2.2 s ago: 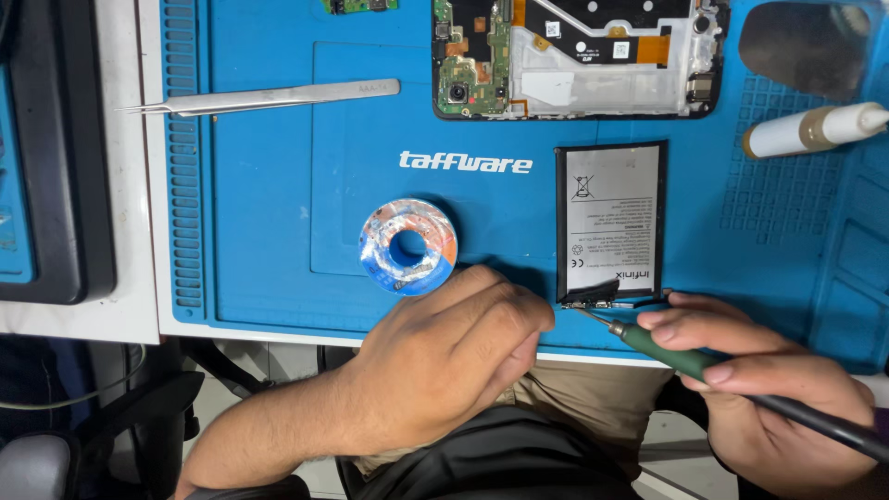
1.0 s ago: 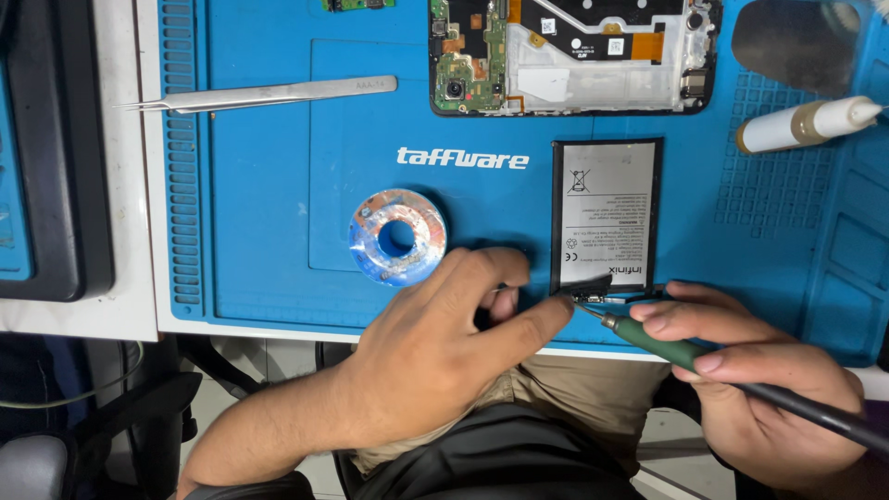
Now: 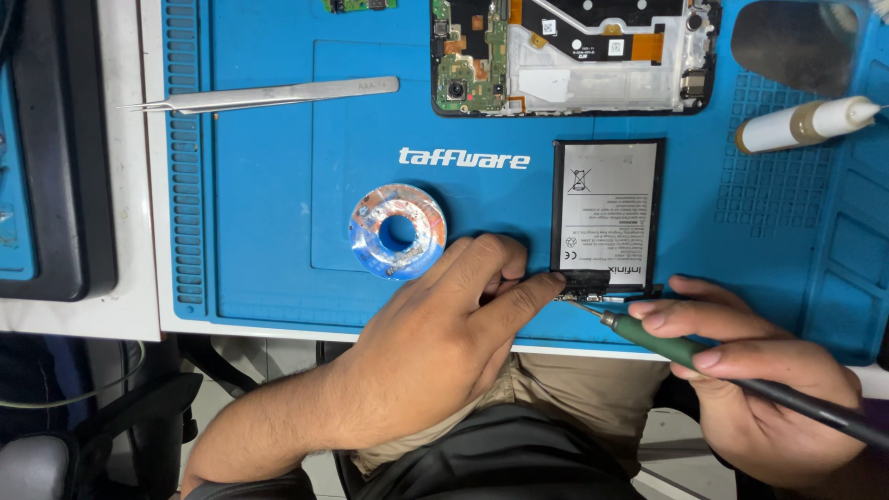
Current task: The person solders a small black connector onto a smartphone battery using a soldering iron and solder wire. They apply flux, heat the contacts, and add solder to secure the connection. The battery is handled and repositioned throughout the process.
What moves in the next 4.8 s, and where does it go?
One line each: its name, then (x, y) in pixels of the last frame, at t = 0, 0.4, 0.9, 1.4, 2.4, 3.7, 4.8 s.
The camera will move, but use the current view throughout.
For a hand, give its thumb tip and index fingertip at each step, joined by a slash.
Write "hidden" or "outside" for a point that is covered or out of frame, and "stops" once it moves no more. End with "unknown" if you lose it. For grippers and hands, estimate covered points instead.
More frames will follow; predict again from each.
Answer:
green-handled soldering iron: (658, 342) (663, 342) (697, 347) (682, 359) (670, 353) stops
left hand: (514, 322)/(557, 277) (515, 323)/(558, 283) (513, 322)/(555, 280) (513, 316)/(557, 278) (521, 295)/(535, 265) (541, 330)/(528, 314) (543, 330)/(525, 317)
right hand: (681, 353)/(711, 343) (689, 352)/(716, 343) (718, 360)/(768, 344) (677, 376)/(725, 372) (663, 373)/(704, 366) stops

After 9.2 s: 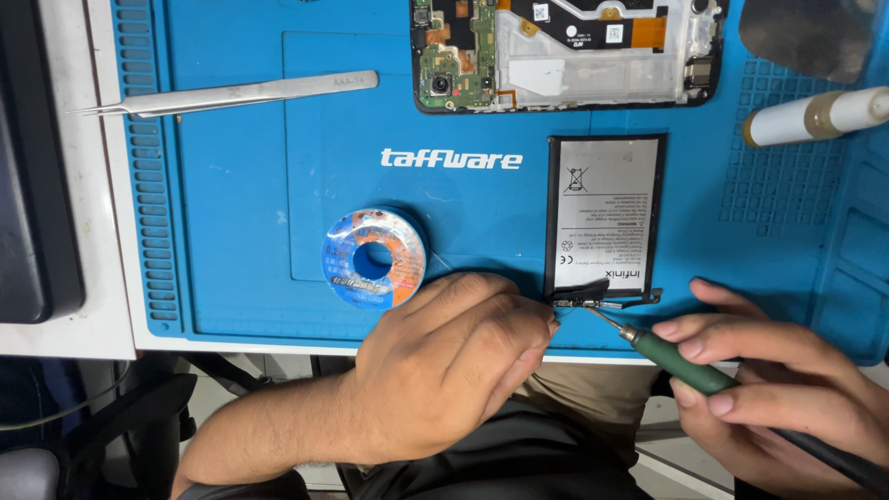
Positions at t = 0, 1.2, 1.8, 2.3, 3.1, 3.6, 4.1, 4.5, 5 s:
green-handled soldering iron: (682, 365) (681, 364) (681, 363) (678, 362) (697, 336) (679, 343) (685, 357) stops
metal tweezers: (229, 96) (229, 96) (229, 96) (229, 96) (248, 100) (411, 364) (463, 328) (469, 342) (476, 335)
left hand: (552, 336)/(537, 319) (550, 342)/(535, 326) (550, 343)/(534, 325) (536, 346)/(532, 329) (179, 126)/(209, 77) (492, 367)/(487, 350) (530, 329)/(507, 303) (542, 332)/(525, 307) (544, 323)/(528, 303)
right hand: (677, 382)/(725, 382) (675, 385)/(723, 386) (674, 384)/(720, 382) (670, 382)/(717, 383) (696, 350)/(752, 348) (670, 361)/(713, 357) (672, 373)/(723, 376) stops

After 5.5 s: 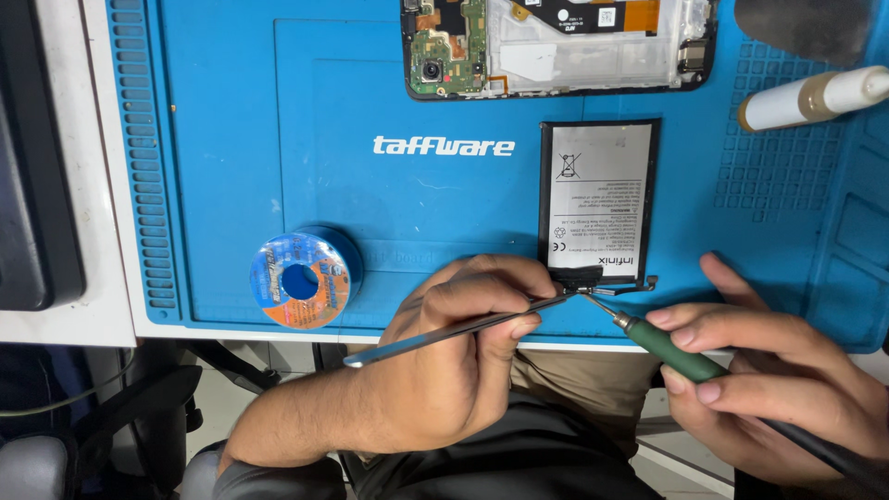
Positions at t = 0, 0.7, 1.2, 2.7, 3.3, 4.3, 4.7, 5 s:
green-handled soldering iron: (675, 353) (677, 353) (673, 351) (686, 360) (680, 356) (678, 352) (738, 346) (729, 332)
metal tweezers: (460, 328) (459, 309) (456, 306) (462, 304) (464, 301) (464, 299) (454, 279) (472, 250)
left hand: (529, 317)/(508, 294) (529, 311)/(506, 283) (523, 308)/(502, 279) (527, 310)/(492, 298) (529, 311)/(499, 292) (526, 307)/(502, 288) (516, 305)/(496, 276) (524, 282)/(509, 254)
right hand: (665, 368)/(709, 373) (667, 368)/(713, 370) (666, 366)/(714, 371) (680, 374)/(735, 385) (673, 370)/(721, 379) (675, 371)/(719, 377) (731, 352)/(811, 356) (730, 347)/(787, 349)

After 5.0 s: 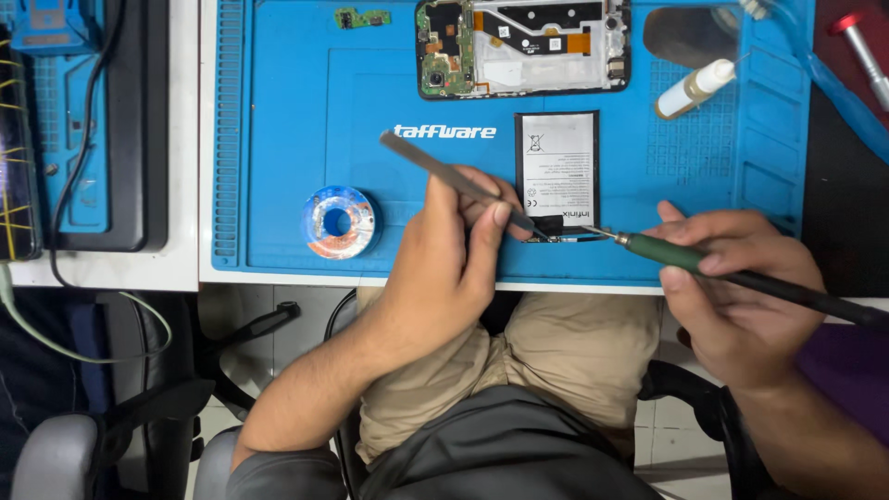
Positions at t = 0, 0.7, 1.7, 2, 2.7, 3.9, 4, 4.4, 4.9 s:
green-handled soldering iron: (665, 253) (671, 260) (606, 291) stops
metal tweezers: (464, 183) (474, 160) (454, 229) (455, 230) (455, 227) (456, 218) stops
left hand: (503, 207)/(491, 187) (509, 193)/(499, 176) (490, 246)/(476, 225) (492, 244)/(479, 230) (492, 245)/(469, 241) (491, 241)/(484, 215) stops
right hand: (669, 268)/(705, 255) (676, 275)/(712, 263) (603, 318)/(634, 311) (606, 314)/(638, 308) (605, 314)/(633, 308) stops

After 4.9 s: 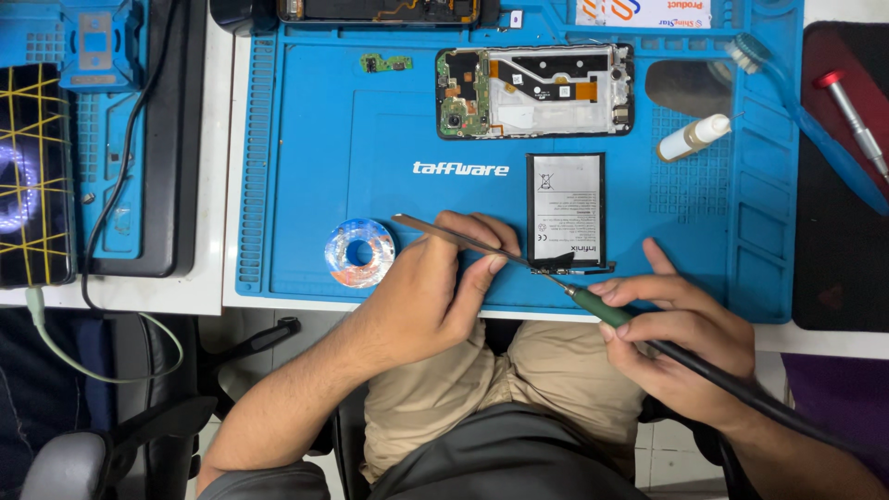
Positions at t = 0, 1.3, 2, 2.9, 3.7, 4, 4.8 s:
green-handled soldering iron: (600, 308) (791, 249) (582, 223) (589, 202) (601, 188) (610, 174) (812, 82)
metal tweezers: (464, 242) (458, 219) (300, 138) (261, 211) stops
Infinix phone battery: (565, 211) (565, 211) (546, 208) (549, 206) (561, 205) (549, 212) (543, 232)
left hand: (496, 261)/(490, 240) (486, 258)/(479, 237) (338, 233)/(320, 174) (349, 351)/(356, 350) (450, 283)/(486, 254) (469, 306)/(484, 270) (534, 301)/(581, 289)
right hand: (599, 332)/(623, 330) (734, 315)/(746, 293) (539, 308)/(550, 267) (548, 291)/(553, 242) (511, 293)/(561, 225) (536, 283)/(566, 220) (666, 165)/(749, 141)

